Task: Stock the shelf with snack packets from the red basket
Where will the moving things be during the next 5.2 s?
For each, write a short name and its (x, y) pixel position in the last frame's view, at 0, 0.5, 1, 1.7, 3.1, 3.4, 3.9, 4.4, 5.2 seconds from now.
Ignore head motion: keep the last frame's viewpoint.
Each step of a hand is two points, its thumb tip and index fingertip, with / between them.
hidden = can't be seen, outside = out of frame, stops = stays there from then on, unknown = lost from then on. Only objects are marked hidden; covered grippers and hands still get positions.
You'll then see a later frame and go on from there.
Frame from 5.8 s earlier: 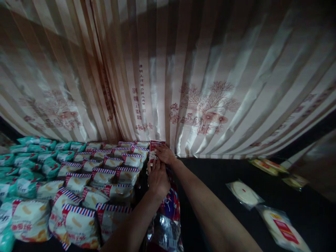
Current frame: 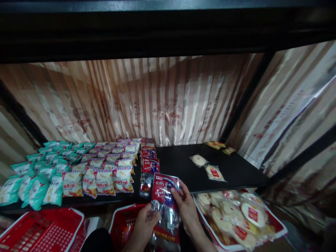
red and clear snack packet: (165, 209) (163, 167) (152, 149) (148, 146) stops
left hand: (162, 211)/(161, 209) (161, 171)/(154, 163) (153, 158)/(150, 152) (148, 155)/(149, 151) (153, 163)/(151, 156) (160, 175)/(156, 162) (162, 176)/(156, 164) stops
right hand: (172, 187)/(175, 179) (166, 155)/(164, 151) (156, 143)/(155, 140) (152, 142)/(150, 140) (141, 145)/(143, 144) stops

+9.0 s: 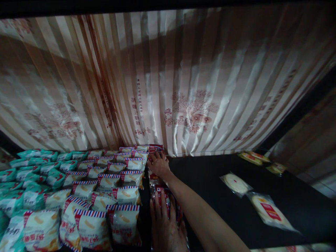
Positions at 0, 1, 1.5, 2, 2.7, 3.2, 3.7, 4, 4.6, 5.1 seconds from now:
red and clear snack packet: (168, 217) (168, 217) (172, 227) outside outside outside outside outside outside (175, 239)
left hand: (185, 220)/(173, 198) (187, 223)/(174, 199) (182, 223)/(176, 202) (176, 248)/(173, 222) outside outside outside outside outside outside/(156, 231)
right hand: (148, 162)/(151, 155) (152, 156)/(153, 153) (177, 167)/(175, 164) (187, 215)/(186, 206) outside outside outside outside outside outside/(196, 228)

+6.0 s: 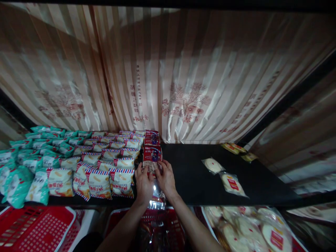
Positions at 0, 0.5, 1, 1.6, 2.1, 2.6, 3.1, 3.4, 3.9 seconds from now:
left hand: (148, 173)/(148, 166) (149, 175)/(149, 166) (150, 175)/(147, 165) (154, 178)/(150, 163) (156, 173)/(154, 164) stops
right hand: (158, 168)/(157, 162) (151, 158)/(150, 152) (144, 157)/(147, 148) (150, 153)/(149, 147) (151, 152)/(149, 145) (147, 150)/(146, 145) stops

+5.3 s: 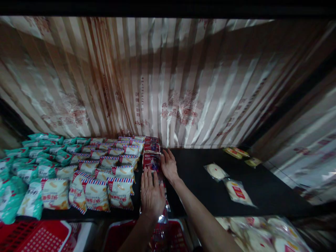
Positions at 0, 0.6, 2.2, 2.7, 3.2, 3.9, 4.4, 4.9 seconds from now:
left hand: (159, 183)/(156, 171) outside unknown
right hand: (163, 155)/(163, 151) (187, 230)/(185, 214) outside outside outside outside outside (175, 245)/(167, 244)

